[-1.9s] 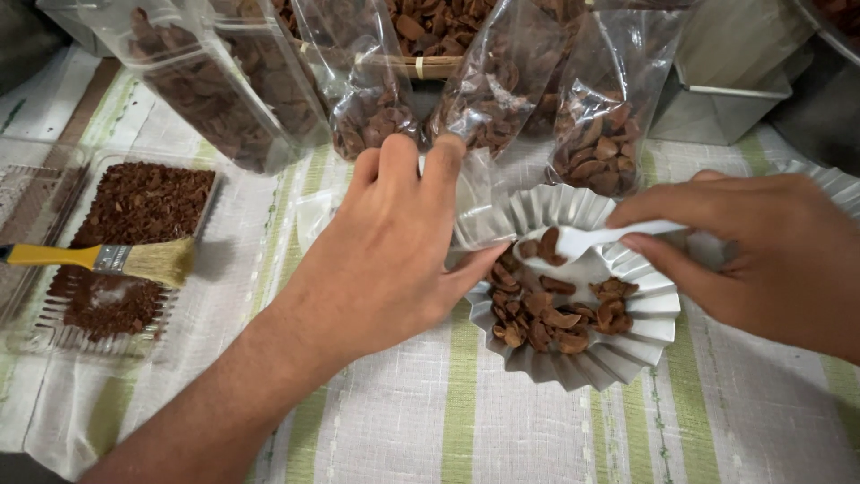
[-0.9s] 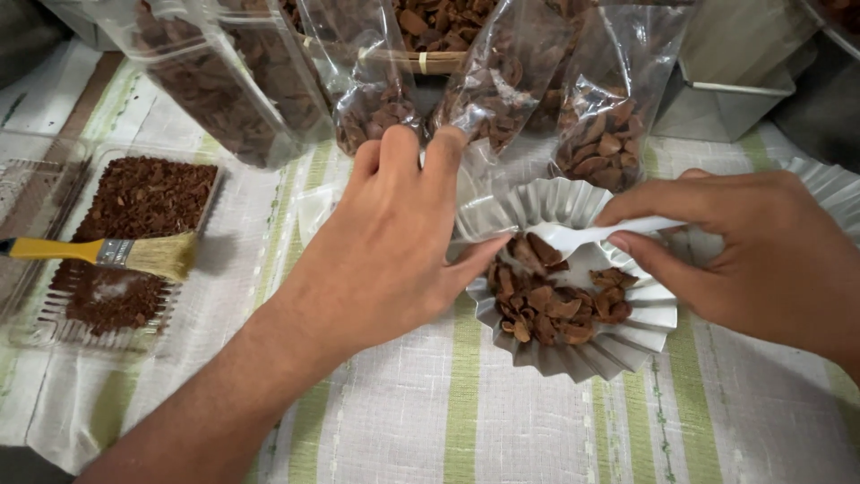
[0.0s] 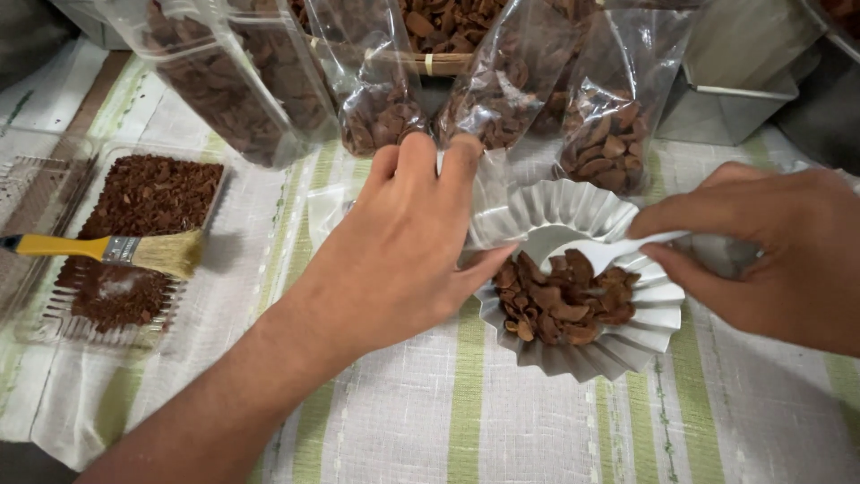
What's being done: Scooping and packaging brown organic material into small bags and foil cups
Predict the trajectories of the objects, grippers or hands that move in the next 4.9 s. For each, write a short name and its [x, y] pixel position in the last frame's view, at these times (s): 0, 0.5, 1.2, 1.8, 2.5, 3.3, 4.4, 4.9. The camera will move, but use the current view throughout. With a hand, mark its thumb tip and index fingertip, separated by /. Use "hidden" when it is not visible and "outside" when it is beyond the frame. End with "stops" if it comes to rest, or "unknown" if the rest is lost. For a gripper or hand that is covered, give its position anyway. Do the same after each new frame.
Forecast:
white plastic spoon: [611, 251] [621, 257] [618, 192] [592, 156] [588, 266] [644, 190] [567, 252] [577, 271]
left hand: [523, 251]/[472, 162] [522, 248]/[462, 160] [523, 257]/[484, 175] [508, 225]/[464, 165] [523, 249]/[466, 167] [518, 230]/[470, 145] [521, 239]/[468, 175] [514, 240]/[463, 168]
right hand: [648, 252]/[627, 231] [642, 254]/[628, 242] [664, 203]/[642, 167] [666, 158]/[638, 129] [618, 280]/[587, 250] [683, 195]/[664, 171] [626, 254]/[589, 234] [619, 278]/[587, 254]

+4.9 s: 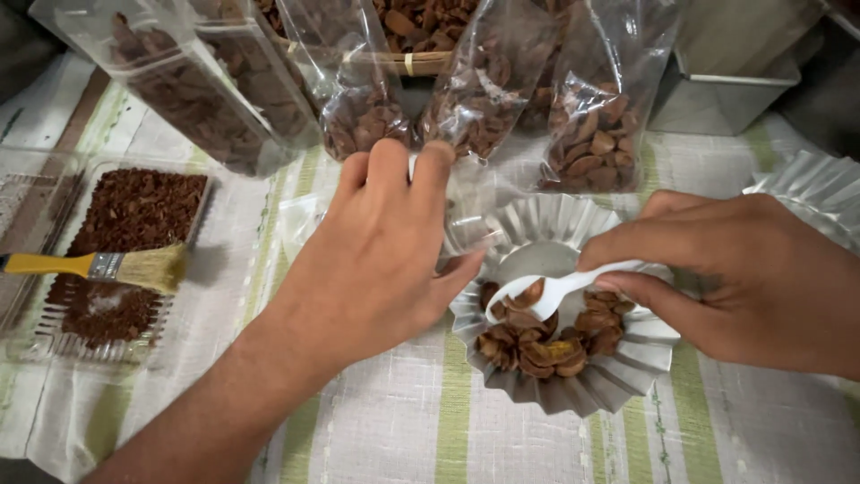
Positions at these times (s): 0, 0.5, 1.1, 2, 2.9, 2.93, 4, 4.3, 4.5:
white plastic spoon: [562, 285] [594, 235] [577, 282] [465, 210] [632, 157] [631, 186] [605, 304] [631, 283] [637, 248]
clear plastic zip pouch: [464, 215] [458, 213] [470, 220] [429, 240] [461, 226] [465, 227] [462, 223] [461, 223] [466, 249]
fluted silver foil cup: [564, 304] [564, 304] [564, 304] [564, 304] [564, 304] [564, 304] [562, 341] stops
left hand: [494, 254]/[436, 182] [495, 251]/[441, 168] [504, 260]/[455, 183] [490, 291]/[456, 190] [492, 264]/[447, 211] [494, 268]/[449, 216] [497, 255]/[435, 205] [498, 263]/[444, 193] [508, 291]/[456, 199]
right hand: [606, 292]/[572, 267] [635, 243]/[615, 221] [623, 292]/[589, 262] [566, 220]/[507, 208] [711, 87]/[685, 93] [695, 117]/[692, 146] [649, 288]/[609, 283] [667, 270]/[635, 265] [686, 234]/[635, 225]

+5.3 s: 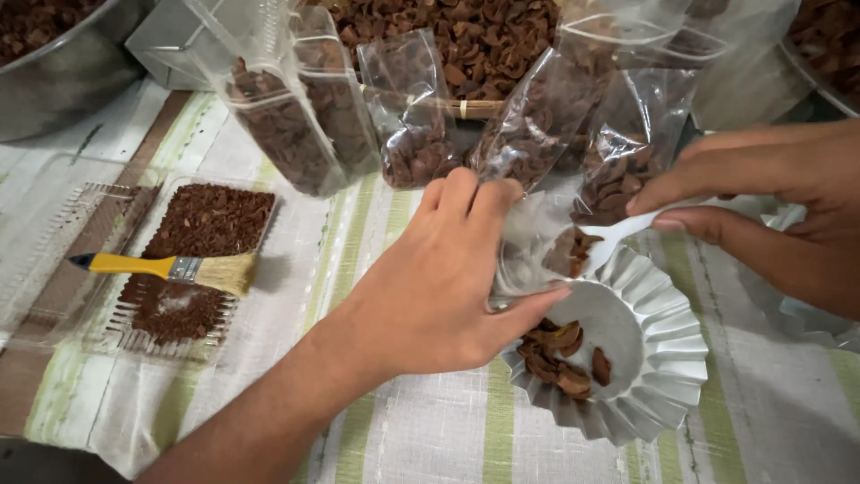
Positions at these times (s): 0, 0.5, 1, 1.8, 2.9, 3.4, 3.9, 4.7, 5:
white plastic spoon: [621, 231] [654, 228] [556, 207] [579, 278] [586, 293] [654, 242] [658, 232] [586, 311] [648, 257]
clear plastic zip pouch: [527, 249] [523, 250] [521, 256] [529, 244] [515, 232] [519, 242] [529, 239] [521, 236] [520, 241]
left hand: [564, 298]/[519, 199] [565, 297]/[517, 193] [567, 296]/[523, 196] [548, 277]/[501, 222] [545, 267]/[496, 205] [554, 283]/[507, 211] [551, 283]/[499, 216] [546, 279]/[484, 224] [548, 286]/[484, 232]
right hand: [661, 217]/[627, 208] [702, 215]/[676, 200] [630, 202]/[597, 216] [635, 281]/[611, 263] [625, 291]/[601, 276] [705, 233]/[684, 218] [707, 254]/[681, 243] [629, 305]/[599, 291] [699, 242]/[675, 235]

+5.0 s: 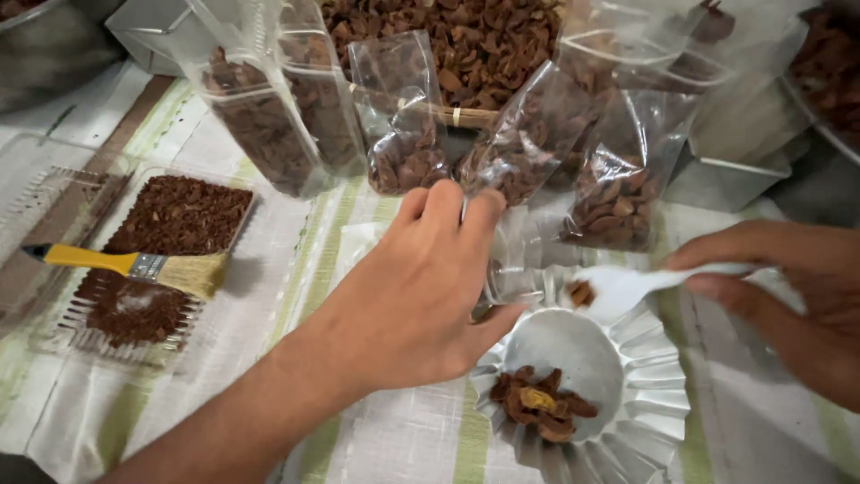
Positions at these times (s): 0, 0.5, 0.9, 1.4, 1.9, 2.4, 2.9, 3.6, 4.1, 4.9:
white plastic spoon: [640, 284] [572, 232] [645, 380] [593, 348] [569, 310] [607, 279] [573, 289] [585, 300] [597, 207] [609, 332]
clear plastic zip pouch: [508, 261] [505, 264] [523, 275] [518, 273] [516, 262] [499, 235] [508, 244] [496, 227] [493, 238] [498, 234]
fluted silver foil cup: [579, 376] [579, 376] [579, 376] [579, 376] [581, 343] [581, 353] stops
left hand: [535, 309]/[470, 249] [537, 307]/[500, 221] [541, 314]/[504, 228] [542, 315]/[497, 238] [541, 302]/[492, 221] [532, 280]/[468, 214] [532, 290]/[473, 239] [520, 269]/[465, 210] [537, 295]/[478, 190] [530, 284]/[485, 221]
right hand: [693, 271]/[669, 262] [645, 268]/[636, 252] [732, 340]/[693, 323] [656, 343]/[625, 322] [619, 324]/[588, 293] [655, 292]/[635, 265] [628, 316]/[610, 282] [625, 307]/[606, 291] [645, 225]/[630, 192] unknown

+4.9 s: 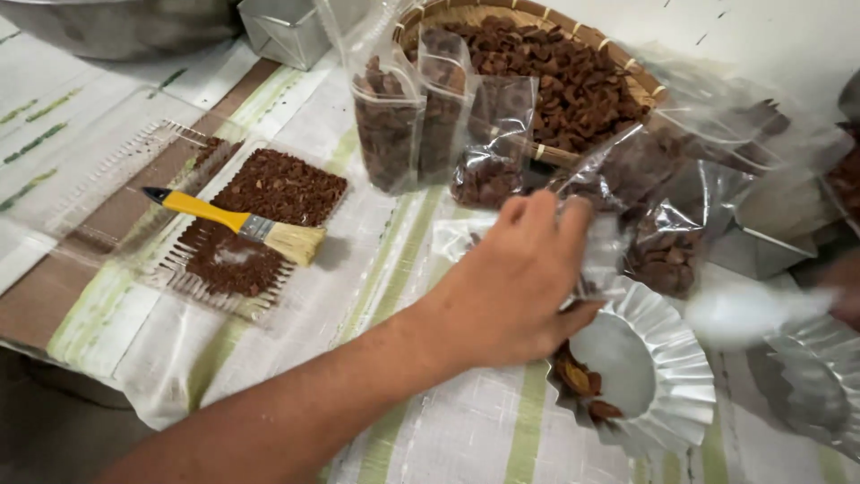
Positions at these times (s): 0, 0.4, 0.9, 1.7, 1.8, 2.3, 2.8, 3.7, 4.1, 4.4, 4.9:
white plastic spoon: [655, 360] [642, 400] [639, 340] [641, 321] [648, 318] [688, 291] [602, 247] [682, 338] [684, 380] [666, 348] [644, 319]
clear plastic zip pouch: [589, 255] [599, 279] [578, 263] [574, 252] [570, 248] [562, 235] [585, 258] [579, 265] [583, 268] [586, 272] [580, 265]
left hand: [610, 302]/[580, 242] [601, 324]/[579, 245] [608, 304]/[563, 244] [597, 293]/[573, 214] [599, 289]/[566, 209] [586, 277]/[539, 197] [607, 296]/[579, 229] [578, 307]/[553, 264] [582, 315]/[557, 260] [586, 316]/[557, 239] [585, 313]/[552, 238]

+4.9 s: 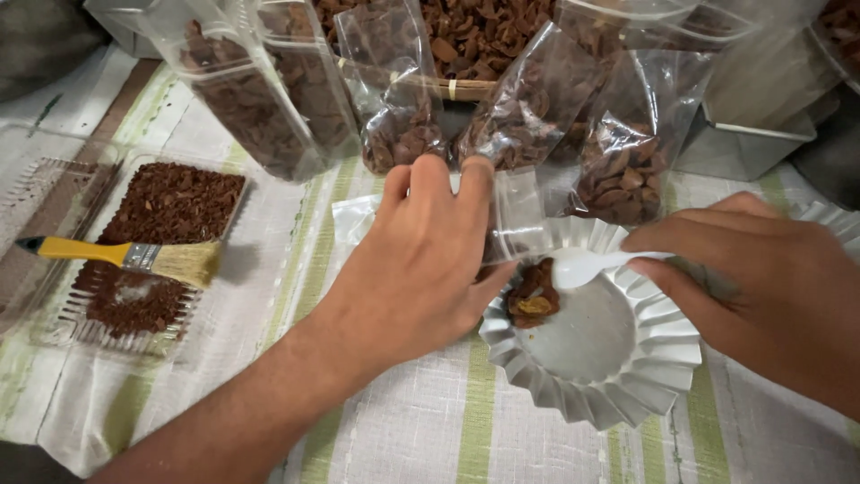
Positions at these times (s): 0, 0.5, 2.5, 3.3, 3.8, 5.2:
white plastic spoon: [598, 262] [574, 294] hidden [589, 291] [615, 256] [770, 118]
clear plastic zip pouch: [505, 218] [504, 222] [492, 205] [509, 220] [482, 196] [588, 202]
left hand: [525, 272]/[464, 195] [519, 269]/[459, 203] [517, 250]/[465, 199] [529, 263]/[484, 197] [522, 236]/[449, 188] [729, 266]/[633, 74]
right hand: [640, 270]/[628, 253] [615, 299]/[591, 277] unknown

